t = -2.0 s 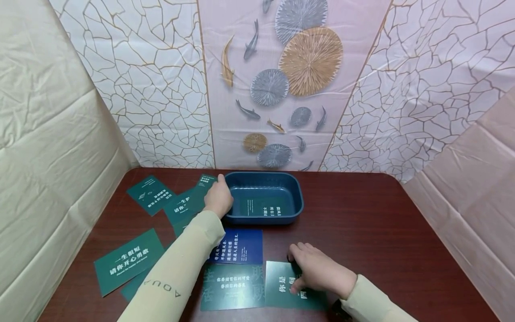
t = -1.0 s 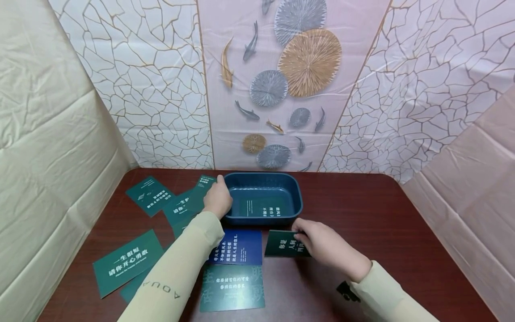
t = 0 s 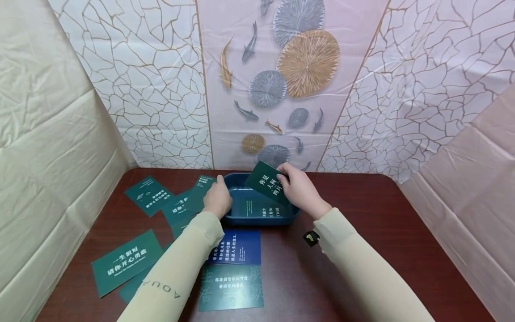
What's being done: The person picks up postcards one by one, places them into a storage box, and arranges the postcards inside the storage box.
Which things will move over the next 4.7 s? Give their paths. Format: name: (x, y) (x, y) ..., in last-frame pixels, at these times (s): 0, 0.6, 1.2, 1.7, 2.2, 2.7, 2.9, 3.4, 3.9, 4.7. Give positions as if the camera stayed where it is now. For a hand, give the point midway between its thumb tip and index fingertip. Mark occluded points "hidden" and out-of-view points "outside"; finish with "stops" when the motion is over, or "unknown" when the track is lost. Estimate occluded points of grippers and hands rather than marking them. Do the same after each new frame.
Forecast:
green postcard with large vertical text: (270, 183) (270, 188) (268, 190) (266, 192) (263, 198) (262, 202) (262, 203) (261, 205) stops
right hand: (281, 175) (278, 179) (274, 182) (270, 184) (267, 189) (264, 193) (264, 194) (262, 197) (262, 200) (263, 202)

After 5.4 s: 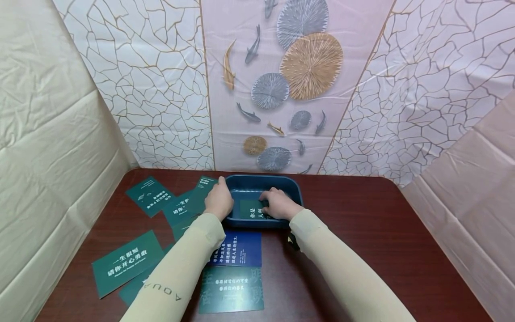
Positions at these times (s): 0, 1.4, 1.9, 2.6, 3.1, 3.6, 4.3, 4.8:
left hand: (231, 186) (232, 187) (232, 186) (230, 186) (234, 227) (236, 274) (227, 280) (226, 281)
right hand: (265, 204) (272, 193) (298, 183) (299, 192) stops

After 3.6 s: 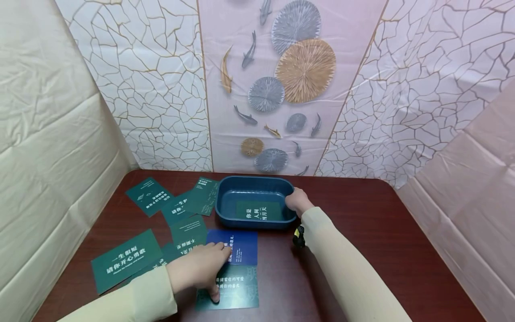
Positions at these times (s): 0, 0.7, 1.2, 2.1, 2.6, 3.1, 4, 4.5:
green postcard with patterned edges: (228, 287) (227, 287) (227, 287) (226, 285) (229, 291) (230, 293) (234, 279) (241, 246)
blue postcard with white text: (231, 248) (231, 248) (231, 248) (230, 245) (236, 251) (240, 252) (256, 257) (256, 257)
left hand: (232, 272) (224, 278) (222, 279) (221, 278) (226, 281) (229, 283) (228, 262) (234, 234)

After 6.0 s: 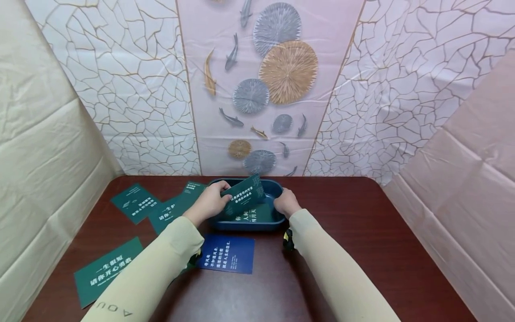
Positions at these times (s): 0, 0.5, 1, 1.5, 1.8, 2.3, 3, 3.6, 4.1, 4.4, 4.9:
green postcard with patterned edges: (242, 196) (242, 199) (246, 201) (247, 203) (249, 207) stops
left hand: (238, 193) (238, 193) (240, 195) (241, 197) (242, 201) stops

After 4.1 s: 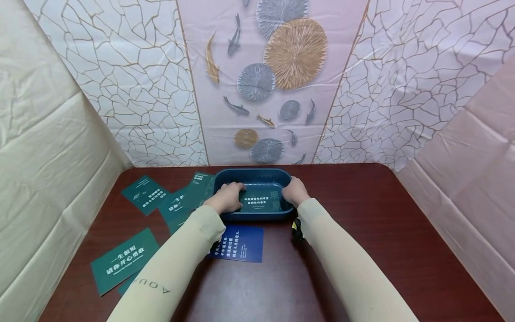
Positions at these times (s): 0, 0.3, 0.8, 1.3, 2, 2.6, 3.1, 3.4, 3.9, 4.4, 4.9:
blue postcard with white text: (236, 243) (236, 243) (236, 243) (236, 243) (236, 243) (236, 243) (236, 244) (236, 244) (237, 244) (238, 246) (245, 252)
left hand: (251, 195) (250, 196) (250, 196) (251, 191) (244, 206) (244, 233) (240, 240) (239, 241) (240, 242) (244, 246) (245, 250)

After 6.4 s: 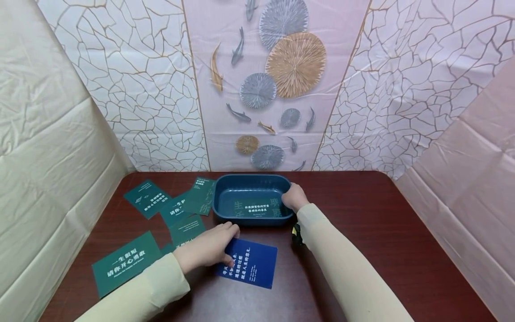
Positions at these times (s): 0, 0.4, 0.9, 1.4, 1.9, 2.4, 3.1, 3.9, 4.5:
blue postcard with white text: (248, 263) (249, 266) (250, 263) (254, 239) (252, 199) (246, 183) (250, 194) (256, 203) (258, 207)
left hand: (243, 251) (243, 246) (242, 244) (242, 226) (236, 197) (233, 186) (243, 189) (247, 196) (249, 200)

